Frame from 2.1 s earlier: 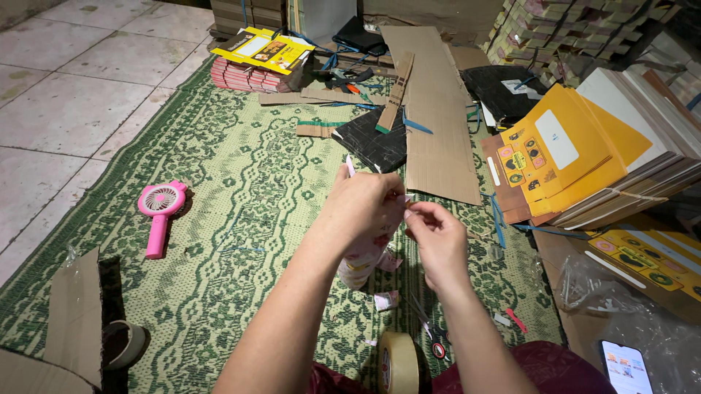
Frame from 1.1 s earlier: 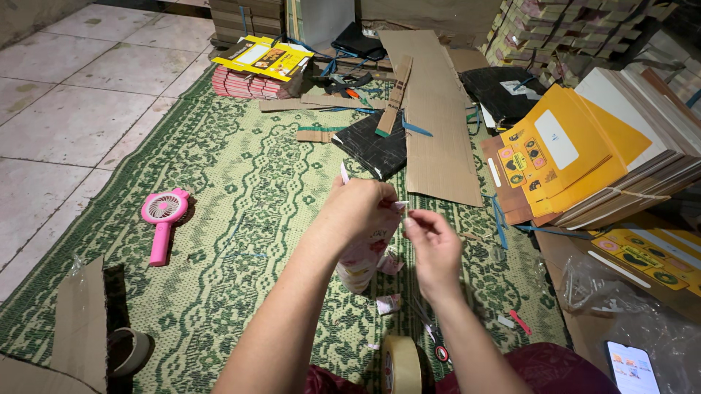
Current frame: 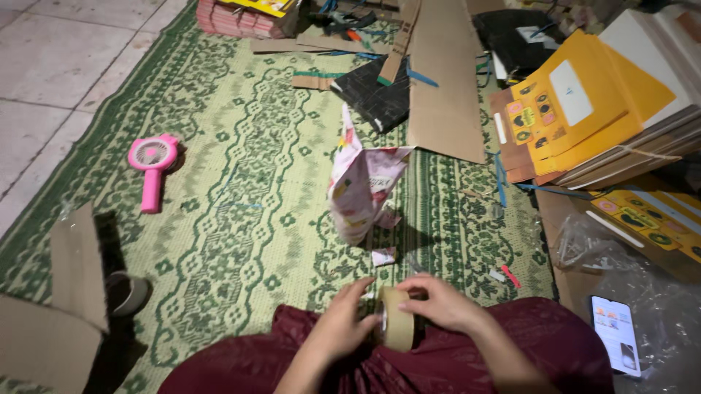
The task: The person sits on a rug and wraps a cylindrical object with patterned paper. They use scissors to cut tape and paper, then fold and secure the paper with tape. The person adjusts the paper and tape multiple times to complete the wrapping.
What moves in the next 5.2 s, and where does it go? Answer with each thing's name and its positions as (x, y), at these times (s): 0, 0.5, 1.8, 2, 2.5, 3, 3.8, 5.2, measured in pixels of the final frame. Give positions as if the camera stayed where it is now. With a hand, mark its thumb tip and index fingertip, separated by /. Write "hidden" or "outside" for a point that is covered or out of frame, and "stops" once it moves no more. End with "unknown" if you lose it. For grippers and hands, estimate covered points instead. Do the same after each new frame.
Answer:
roll of clear packing tape: (394, 318) (395, 321) (401, 328) (399, 325) (399, 331) (403, 318) (402, 332) (399, 302)
black and red scissors: (417, 268) (417, 268) (417, 268) (417, 268) (417, 268) (427, 279) (466, 332) hidden
left hand: (380, 319)/(370, 277) (394, 330)/(388, 296) (391, 315)/(393, 304) (393, 304)/(390, 293) (402, 316)/(395, 309) (398, 313)/(396, 306) (402, 310)/(403, 306) (369, 273)/(381, 277)
right hand: (399, 308)/(396, 295) (402, 312)/(406, 310) (406, 313)/(406, 304) (406, 312)/(410, 310) (407, 309)/(408, 306) (432, 285)/(431, 275) (482, 347)/(463, 322) (401, 278)/(385, 260)

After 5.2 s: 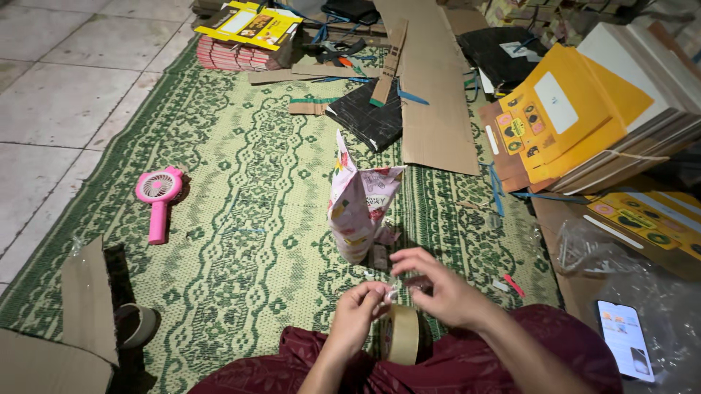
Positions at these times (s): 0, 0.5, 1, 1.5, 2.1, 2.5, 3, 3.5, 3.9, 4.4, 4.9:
package wrapped in pink floral paper: (358, 208) (358, 208) (378, 214) (349, 234) (352, 234) (355, 234) (362, 228) (374, 226) (370, 222) (373, 224) (373, 208)
small piece of clear tape: (390, 294) (393, 291) (425, 184) (369, 231) hidden hidden hidden hidden hidden hidden hidden
left hand: (378, 288)/(390, 292) (386, 290)/(392, 290) (395, 192)/(394, 176) (359, 255)/(357, 246) (367, 256)/(368, 237) (372, 255)/(368, 242) (383, 241)/(379, 226) (386, 213)/(385, 198) (395, 194)/(389, 184) (395, 189)/(389, 187) (304, 205)/(298, 191)
right hand: (411, 293)/(394, 274) (411, 287)/(405, 282) (433, 186)/(428, 180) (384, 238)/(379, 228) (383, 250)/(374, 238) (387, 252)/(378, 241) (398, 241)/(388, 234) (402, 210)/(400, 204) (412, 199)/(402, 188) (375, 229)/(385, 178) (380, 228)/(379, 216)

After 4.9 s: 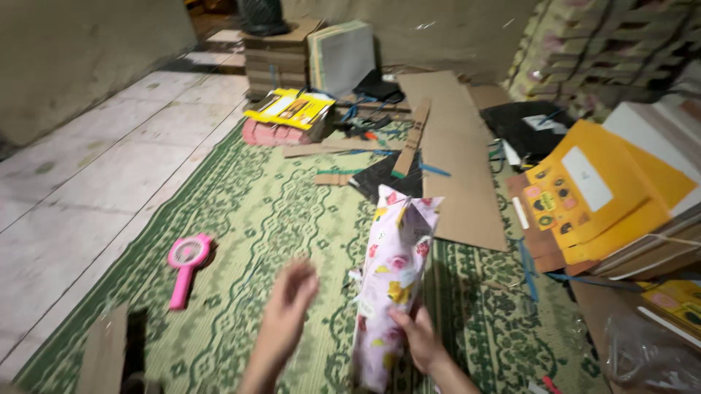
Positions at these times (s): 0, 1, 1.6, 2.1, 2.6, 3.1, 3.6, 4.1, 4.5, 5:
package wrapped in pink floral paper: (391, 285) (418, 297) (418, 297) (423, 304) (394, 289) (390, 294) (388, 311) (419, 310) (423, 312) (367, 304)
left hand: (311, 287)/(308, 270) (402, 367)/(367, 309) (398, 369)/(366, 308) (398, 372)/(372, 308) (405, 366)/(358, 298) (401, 355)/(366, 311) (394, 354)/(367, 312) (406, 382)/(376, 311) (407, 384)/(374, 308) (357, 317)/(353, 301)
right hand: (393, 312)/(395, 296) (518, 258)/(489, 256) (512, 260)/(498, 260) (475, 266)/(479, 258) (393, 328)/(406, 300) (394, 341)/(394, 315) (418, 312)/(394, 309) (477, 266)/(457, 259) (476, 280)/(474, 270) (371, 366)/(391, 308)

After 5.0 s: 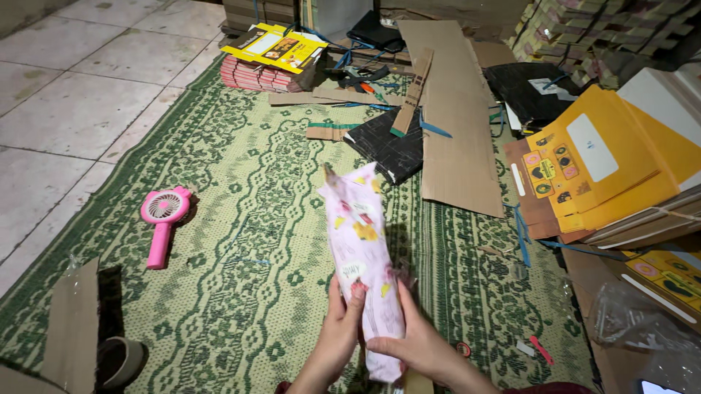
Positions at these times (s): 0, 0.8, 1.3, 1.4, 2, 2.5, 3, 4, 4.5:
package wrapped in pink floral paper: (365, 271) (324, 258) (333, 280) (348, 289) (364, 290) stops
strip of pink floral paper: hidden (402, 277) (402, 277) (405, 280) (407, 294) (405, 299) (389, 294) (379, 290) (376, 288)
left hand: (359, 287)/(352, 269) (354, 285)/(338, 267) (349, 288)/(324, 287) (359, 294)/(332, 291) (390, 305)/(345, 263) (384, 317)/(384, 320) (389, 311)/(386, 312) (356, 293)/(352, 287) (362, 306)/(355, 289)
right hand: (373, 335)/(391, 276) (379, 340)/(394, 288) (422, 290)/(421, 277) (415, 292)/(415, 279) (424, 298)/(418, 294) (424, 289)/(423, 271) (395, 294)/(394, 274) (447, 314)/(447, 300) (457, 366)/(454, 337)

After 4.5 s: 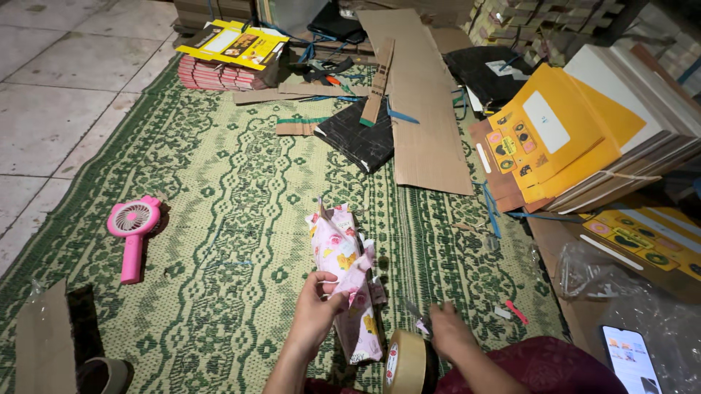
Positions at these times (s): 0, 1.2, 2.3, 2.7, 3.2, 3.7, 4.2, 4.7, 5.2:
black and red scissors: (423, 322) (380, 311) stops
strip of pink floral paper: (356, 275) (347, 268) (346, 268) (347, 269) (346, 268) (339, 268) (340, 270) (342, 271) (347, 274)
left hand: (345, 294)/(337, 279) (350, 284)/(344, 280) (352, 286)/(347, 280) (352, 284)/(345, 279) (352, 283)/(345, 279) (338, 273)/(331, 267) (347, 280)/(338, 267) (349, 281)/(339, 266) (357, 287)/(352, 274)
right hand: (440, 339)/(435, 312) (393, 328)/(376, 316) (393, 326)/(378, 312) (392, 327)/(377, 313) (391, 331)/(379, 313) (389, 334)/(379, 318) (390, 331)/(379, 313) stops

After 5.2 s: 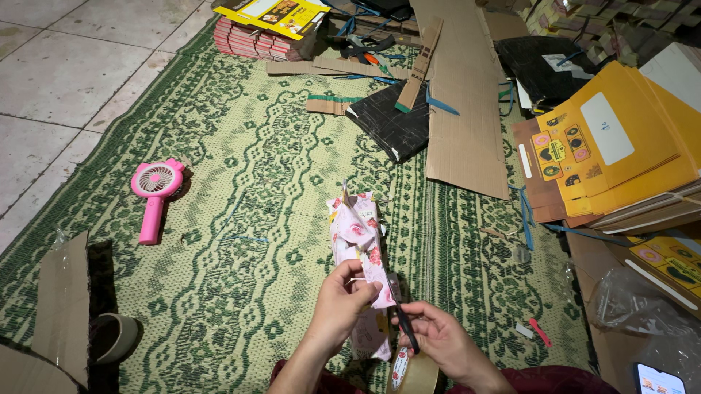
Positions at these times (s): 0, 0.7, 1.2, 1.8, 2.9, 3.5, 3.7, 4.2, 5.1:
black and red scissors: (399, 311) (392, 309) (396, 313) (395, 319) (471, 317) (471, 317) (471, 317) (471, 317) hidden
strip of pink floral paper: (370, 271) (368, 274) (363, 268) (363, 272) (366, 284) (377, 297) (378, 291) (371, 294) (383, 288)
left hand: (378, 286)/(373, 270) (377, 277)/(377, 283) (366, 268)/(373, 275) (365, 273)/(365, 274) (386, 301)/(385, 287) (383, 314)/(391, 292) (394, 313)/(393, 300) (380, 303)/(387, 298) (368, 275)/(360, 251)
right hand: (407, 333)/(397, 312) (405, 341)/(395, 315) (401, 342)/(395, 314) (399, 344)/(391, 317) (409, 295)/(402, 284) (410, 295)/(406, 290) (408, 301)/(402, 293) (405, 310)/(398, 303) (405, 312)/(399, 306)

